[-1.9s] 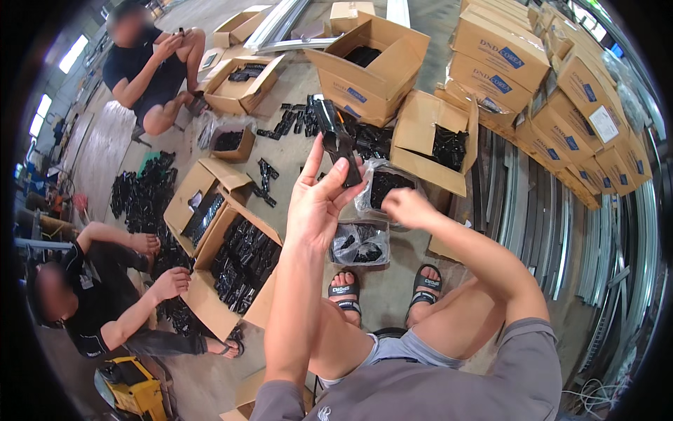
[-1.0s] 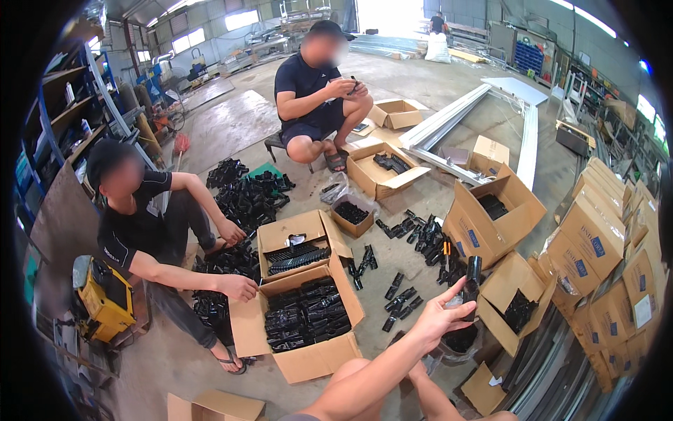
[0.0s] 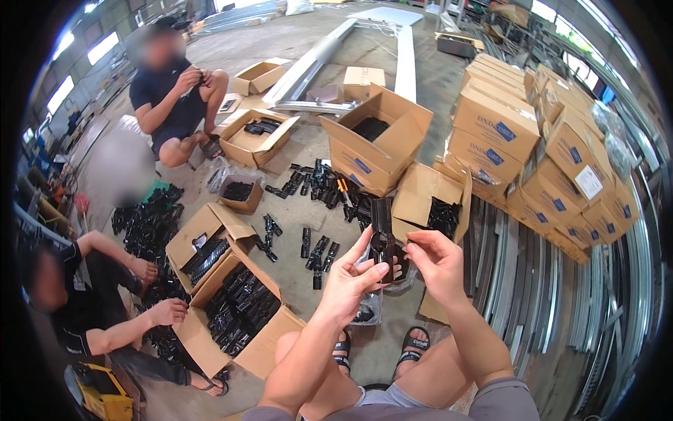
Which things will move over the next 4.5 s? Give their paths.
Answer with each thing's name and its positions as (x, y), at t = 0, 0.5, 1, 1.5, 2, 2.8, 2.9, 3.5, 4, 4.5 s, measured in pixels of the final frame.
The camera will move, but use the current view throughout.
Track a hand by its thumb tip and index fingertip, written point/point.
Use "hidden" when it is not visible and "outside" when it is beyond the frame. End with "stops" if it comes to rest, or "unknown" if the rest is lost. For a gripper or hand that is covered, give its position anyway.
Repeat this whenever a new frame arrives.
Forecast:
black metal pipe joint clamp: (383, 238) (400, 253) (404, 253) (403, 253) (405, 255) (404, 254) (404, 258) (402, 256) (363, 246) (388, 272)
left hand: (385, 268)/(367, 229) (403, 283)/(388, 240) (405, 284)/(389, 241) (404, 285)/(390, 242) (404, 288)/(392, 244) (399, 288)/(394, 245) (388, 285)/(396, 247) (387, 263)/(365, 234) (375, 259)/(371, 241) (389, 290)/(387, 273)
right hand: (410, 247)/(409, 236) (418, 245)/(420, 236) (420, 245)/(420, 242) (421, 247)/(423, 243) (419, 248)/(421, 246) (439, 233)/(426, 258) (443, 230)/(425, 243) (421, 250)/(423, 249) (393, 273)/(399, 248) (398, 270)/(395, 250)

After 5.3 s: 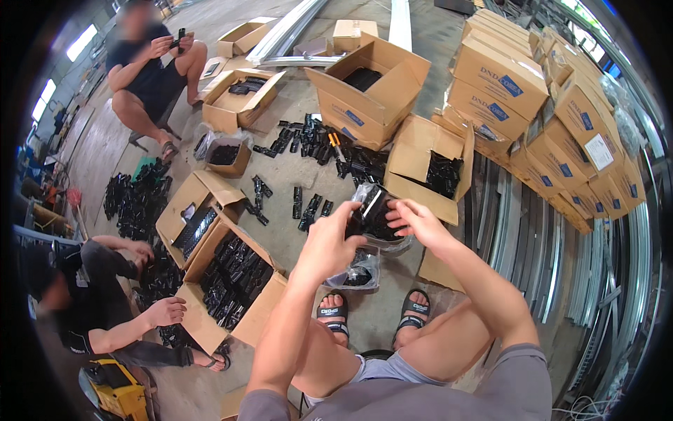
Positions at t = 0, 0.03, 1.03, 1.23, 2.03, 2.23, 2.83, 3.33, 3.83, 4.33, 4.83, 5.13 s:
black metal pipe joint clamp: (365, 210) (362, 206) (389, 195) (381, 200) (383, 226) (385, 234) (382, 241) (387, 226) (386, 221) (391, 222) (401, 225) (402, 222)
left hand: (361, 240)/(357, 207) (357, 236)/(353, 203) (375, 204)/(372, 201) (373, 208)/(371, 206) (361, 245)/(369, 219) (363, 251)/(375, 226) (366, 255)/(379, 228) (372, 252)/(378, 219) (379, 247)/(381, 207) (385, 248)/(387, 207) (391, 248)/(394, 207) (397, 250)/(399, 205)
right hand: (397, 207)/(389, 207) (394, 213)/(390, 213) (382, 222)/(386, 214) (382, 212)/(384, 201) (417, 210)/(412, 203) (401, 230)/(401, 219) (394, 241)/(394, 234) (415, 213)/(414, 204) (410, 206)/(408, 196) (415, 208)/(418, 199) (415, 207)/(418, 192) (421, 202)/(415, 190)

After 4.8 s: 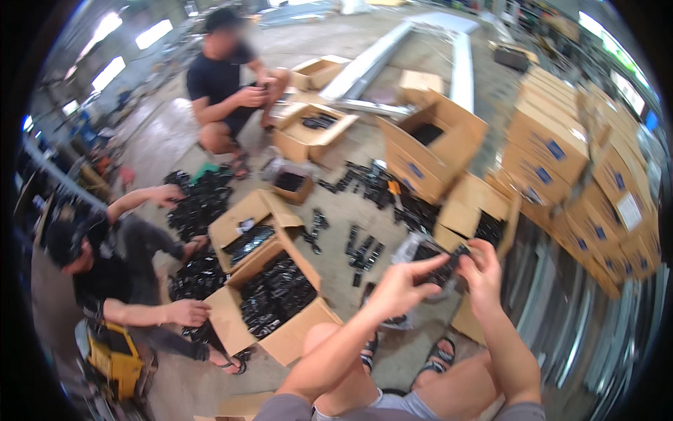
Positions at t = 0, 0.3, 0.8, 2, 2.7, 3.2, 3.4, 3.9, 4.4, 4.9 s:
black metal pipe joint clamp: (446, 269) (447, 267) (427, 237) (419, 222) (415, 225) (441, 261) stops
left hand: (434, 289)/(443, 254) (439, 291)/(447, 252) (430, 263)/(419, 227) (423, 247)/(410, 217) (418, 255)/(406, 219) (439, 288)/(433, 245) (442, 289)/(435, 246) (441, 291)/(433, 248) (442, 296)/(439, 251) (439, 293)/(434, 248)
right hand: (460, 256)/(465, 243) (466, 252)/(462, 241) (431, 251)/(427, 250) (402, 306)/(405, 302) (442, 244)/(442, 236) (458, 258)/(462, 248) (461, 259)/(464, 250) (459, 259)/(462, 252) (464, 256)/(466, 263) (461, 260)/(464, 261)

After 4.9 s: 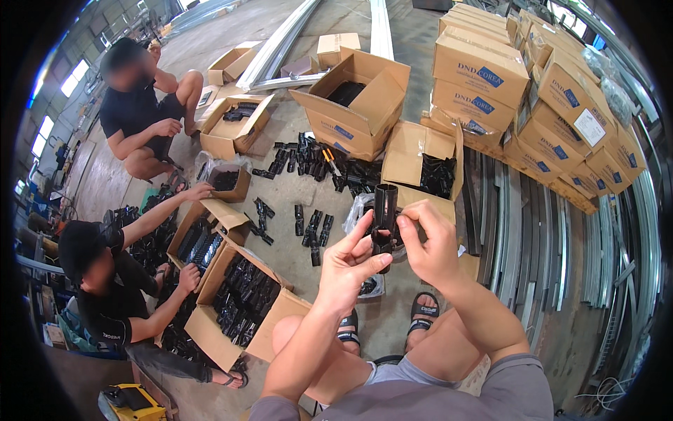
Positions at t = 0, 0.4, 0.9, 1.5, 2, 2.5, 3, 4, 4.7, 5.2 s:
black metal pipe joint clamp: (384, 225) (384, 226) (382, 225) (382, 225) (392, 227) (396, 222) (392, 222) (380, 239) (230, 309) (244, 285)
left hand: (389, 260)/(370, 211) (388, 260)/(369, 212) (387, 260)/(369, 212) (386, 258)/(368, 212) (393, 263)/(377, 213) (398, 258)/(383, 210) (397, 260)/(383, 210) (370, 265)/(372, 219) (235, 323)/(224, 304) (266, 299)/(255, 282)
right hand: (401, 219)/(406, 219) (400, 222)/(409, 214) (400, 222)/(403, 212) (400, 223)/(401, 211) (406, 218)/(408, 221) (412, 218)/(411, 222) (415, 214)/(409, 218) (395, 233)/(400, 217) (426, 213)/(418, 204) (405, 223)/(401, 216)

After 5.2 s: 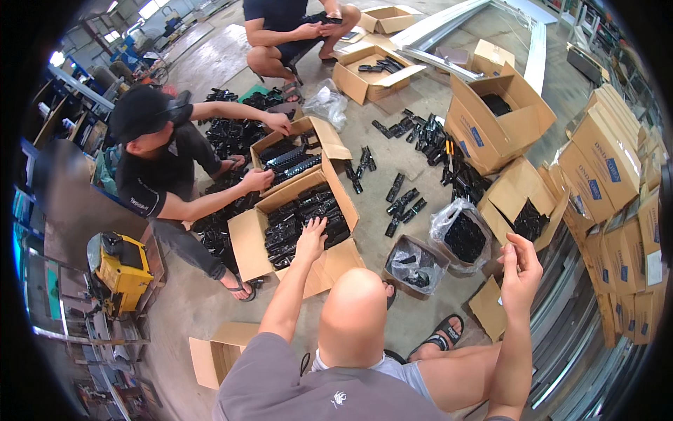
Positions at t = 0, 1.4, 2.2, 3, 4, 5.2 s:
black metal clamp half: (392, 226) (402, 221) (398, 224) (478, 242) (485, 266) (470, 206)
black metal clamp half: (413, 210) (413, 210) (414, 209) (491, 252) (499, 272) (473, 205)
left hand: (325, 237)/(325, 217) (394, 231)/(390, 225) (408, 223)/(399, 218) (479, 248)/(485, 244) (477, 289)/(489, 257) (459, 228)/(466, 192)
right hand: (509, 245)/(508, 237) (426, 263)/(428, 267) (437, 249)/(437, 251) (517, 220)/(502, 215) (517, 252)/(507, 244) (483, 222)/(481, 227)

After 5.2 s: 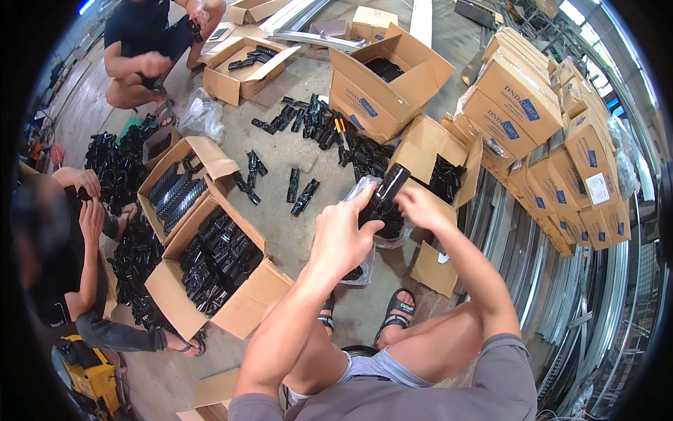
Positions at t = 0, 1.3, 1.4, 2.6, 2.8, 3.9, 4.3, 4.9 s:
black metal clamp half: (381, 197) (402, 218) (404, 222) (410, 225) (411, 223) (374, 180) (406, 191) (421, 195)
black metal clamp half: (385, 200) (404, 222) (406, 225) (413, 228) (414, 226) (378, 181) (412, 191) (425, 195)
left hand: (376, 224)/(371, 182) (376, 236)/(391, 205) (377, 238)/(392, 207) (397, 250)/(414, 206) (398, 251)/(410, 205) (383, 214)/(358, 169) (412, 217)/(398, 168) (428, 219)/(416, 170)
right hand: (397, 197)/(396, 201) (435, 207)/(435, 200) (432, 214)/(432, 206) (432, 211)/(420, 200) (434, 213)/(423, 201) (344, 262)/(343, 261) (349, 255)/(349, 251) (358, 251)/(358, 241)

